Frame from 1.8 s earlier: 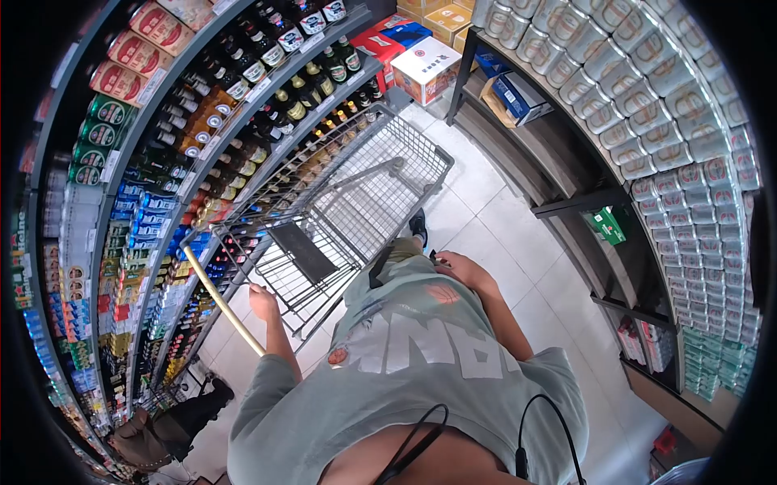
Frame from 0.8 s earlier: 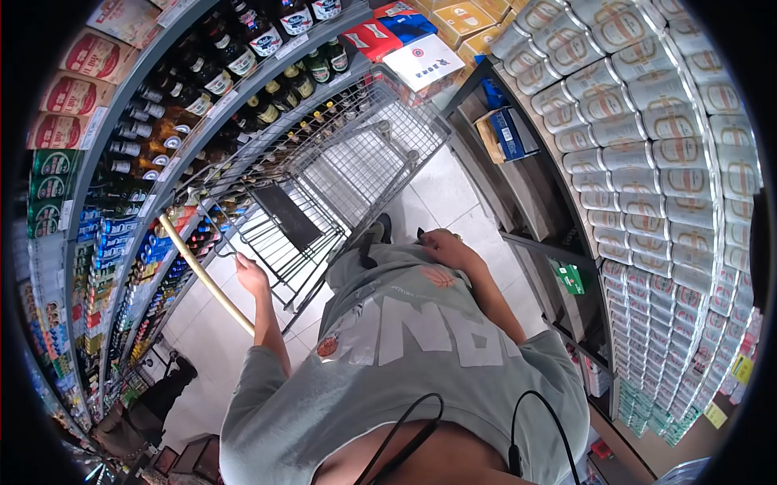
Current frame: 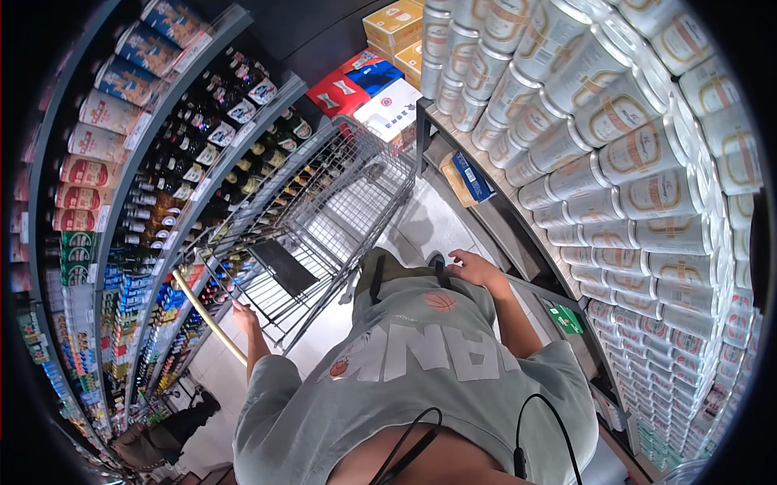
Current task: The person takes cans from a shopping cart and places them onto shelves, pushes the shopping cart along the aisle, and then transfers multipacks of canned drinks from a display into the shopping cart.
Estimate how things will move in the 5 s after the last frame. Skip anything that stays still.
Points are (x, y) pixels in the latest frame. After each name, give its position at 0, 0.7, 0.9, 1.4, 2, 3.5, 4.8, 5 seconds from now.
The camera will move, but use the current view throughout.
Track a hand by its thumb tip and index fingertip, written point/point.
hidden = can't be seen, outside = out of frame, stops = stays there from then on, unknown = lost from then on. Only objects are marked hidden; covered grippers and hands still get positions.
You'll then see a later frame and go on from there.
six-pack of white and gold cans: (662, 230) (662, 230) (662, 230) (662, 230) (675, 235) (687, 267) (624, 332) (590, 325)
left hand: (234, 298)/(240, 301) (365, 232)/(377, 239) (511, 315)/(518, 314) (513, 349)/(519, 354) (702, 321)/(728, 304) (691, 332)/(729, 344) (624, 357)/(632, 334) (576, 342)/(572, 327)
right hand: (449, 269)/(450, 255) (478, 272)/(480, 258) (496, 277)/(498, 262) (692, 369)/(700, 367) (723, 330)/(727, 328) (701, 363)/(700, 379) (621, 432)/(636, 418) (602, 414)/(613, 400)

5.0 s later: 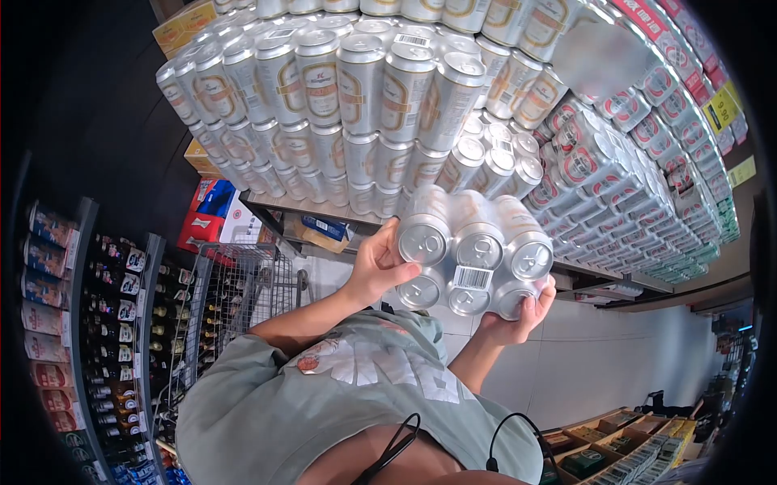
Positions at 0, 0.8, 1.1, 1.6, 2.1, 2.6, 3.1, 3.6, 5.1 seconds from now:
six-pack of white and gold cans: (474, 249) (222, 341) (217, 352) (223, 346) stops
six-pack of white and gold cans: (408, 85) (408, 85) (408, 85) (408, 85) (408, 85) (408, 85) (408, 85) (407, 79) (319, 263)
left hand: (417, 269)/(402, 261) (211, 369)/(212, 375) (206, 373)/(209, 375) (217, 364)/(219, 367) (224, 362)/(223, 375) (288, 312)/(282, 304) (354, 63)/(344, 51) (361, 42)/(354, 29) (257, 277)/(261, 288)
right hand: (531, 301)/(535, 279) (227, 314)/(223, 307) (216, 328)/(215, 326) (220, 328)/(222, 325) (231, 328)/(230, 325) (322, 262)/(320, 259) (488, 115)/(496, 105) (463, 66)/(473, 67) (361, 249)/(373, 243)

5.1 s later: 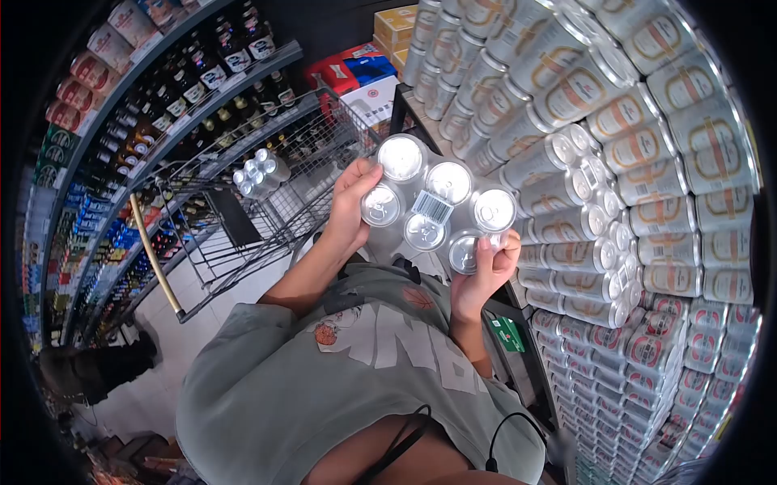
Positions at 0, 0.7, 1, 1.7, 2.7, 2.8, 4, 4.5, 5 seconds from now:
six-pack of white and gold cans: (433, 209) (262, 190) (269, 197) (268, 208) stops
six-pack of white and gold cans: (583, 79) (583, 79) (583, 79) (583, 79) (583, 79) (583, 79) (565, 65) (559, 67) (454, 141)
left hand: (378, 166)/(372, 178) (234, 201)/(233, 204) (251, 210)/(252, 210) (260, 215)/(259, 216) (274, 251)/(269, 256) (282, 251)/(274, 246) (311, 223)/(315, 220) (309, 227)/(313, 222) (285, 220)/(291, 213)
right hand: (483, 239)/(495, 245) (276, 176)/(281, 171) (276, 181)/(277, 181) (298, 199)/(299, 197) (411, 247)/(409, 236) (431, 207)/(429, 186) (575, 56)/outside (562, 61)/(574, 12) (429, 151)/(420, 51)

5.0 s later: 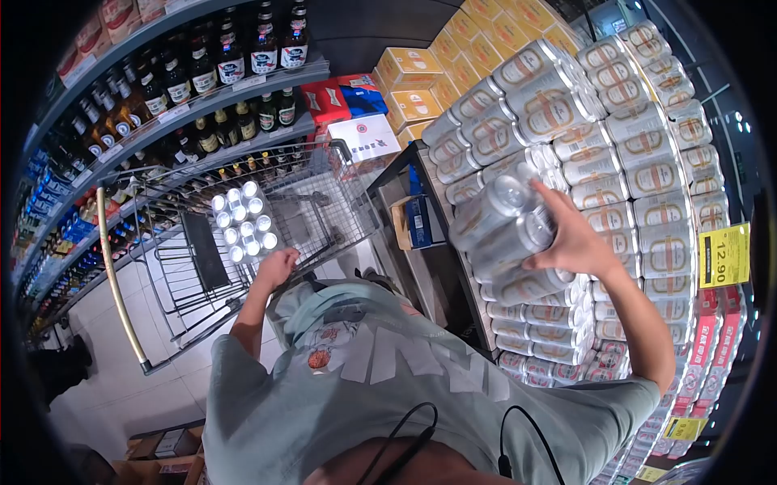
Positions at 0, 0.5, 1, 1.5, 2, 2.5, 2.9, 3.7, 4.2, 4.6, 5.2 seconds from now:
wire shopping cart with yellow handle: (237, 233) (237, 233) (227, 248) (223, 234) (234, 232) (233, 222) (233, 228) (224, 241) (213, 243) (211, 245) (219, 215)
six-pack of white and gold cans: (512, 239) (341, 220) (282, 192) stops
six-pack of white and gold cans: (546, 91) (546, 91) (546, 91) (546, 91) (546, 91) (547, 91) (542, 92) (513, 101) (321, 248) (329, 189) (314, 181)
left hand: (290, 260)/(296, 254) (150, 276)/(129, 275) (166, 282)/(165, 283) (164, 284)/(161, 284) (164, 277)/(163, 282) (165, 277)/(160, 283) (165, 278)/(162, 282) (161, 275)/(160, 282) (162, 276)/(160, 282) stops
right hand: (533, 266)/(536, 180) (346, 231)/(326, 186) (269, 208)/(283, 179) (295, 210)/(297, 199) (493, 147)/(495, 137) (561, 97)/(580, 60) (556, 93)/(570, 57) (523, 116)/(518, 47) (326, 254)/(288, 199) (321, 194)/(327, 155) (301, 191)/(312, 165)

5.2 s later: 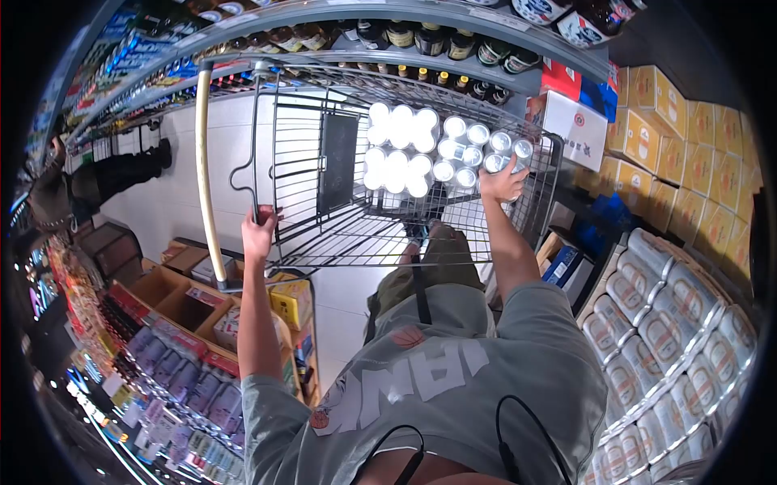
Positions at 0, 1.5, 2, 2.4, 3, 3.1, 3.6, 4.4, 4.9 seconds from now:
wire shopping cart with yellow handle: (376, 170) (380, 141) (386, 154) (393, 175) stops
six-pack of white and gold cans: hidden (544, 451) (544, 451) (544, 451) (552, 456) (552, 456) (550, 456) (534, 462) (527, 462)
left hand: (273, 214)/(272, 211) (268, 197)/(272, 194) (261, 222)/(237, 218) (473, 407)/(483, 407) (538, 473)/(556, 484) (543, 469)/(560, 481) (543, 462)/(557, 479) (522, 469)/outside (524, 471)/(538, 464)
right hand: (485, 170)/(516, 154) (489, 281)/(489, 279) (493, 407)/(496, 405) (523, 479)/(523, 484) (527, 477)/(531, 472) (528, 481)/(530, 475) (526, 480)/(530, 477) (513, 476)/(516, 478) (502, 478)/(508, 479)

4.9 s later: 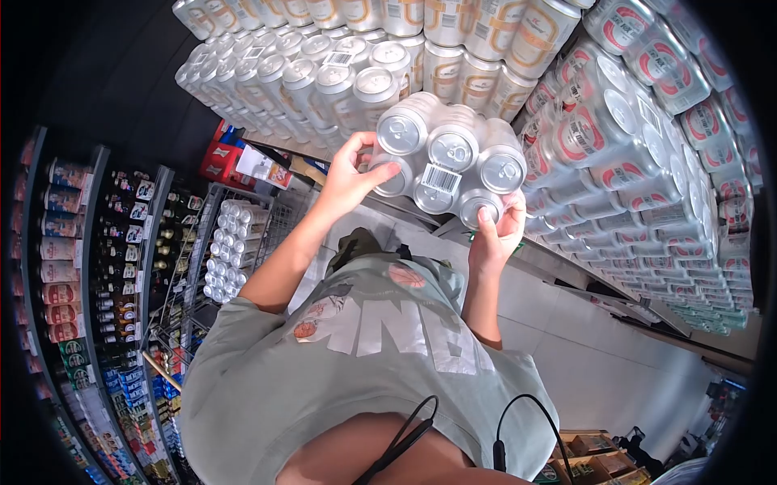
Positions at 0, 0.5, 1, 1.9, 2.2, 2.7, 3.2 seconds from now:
six-pack of white and gold cans: (447, 160) (437, 187) (355, 246) (214, 257) (236, 254) (252, 248) (250, 244)
left hand: (398, 169)/(388, 144) (388, 216)/(365, 198) (319, 250)/(304, 255) (215, 281)/(212, 287) (239, 274)/(239, 278) (247, 264)/(253, 264) (240, 259)/(245, 259)
right hand: (483, 210)/(508, 192) (480, 242)/(495, 246) (394, 237)/(410, 238) (217, 233)/(219, 230) (232, 231)/(238, 232) (253, 228)/(260, 228) (256, 239)/(259, 240)

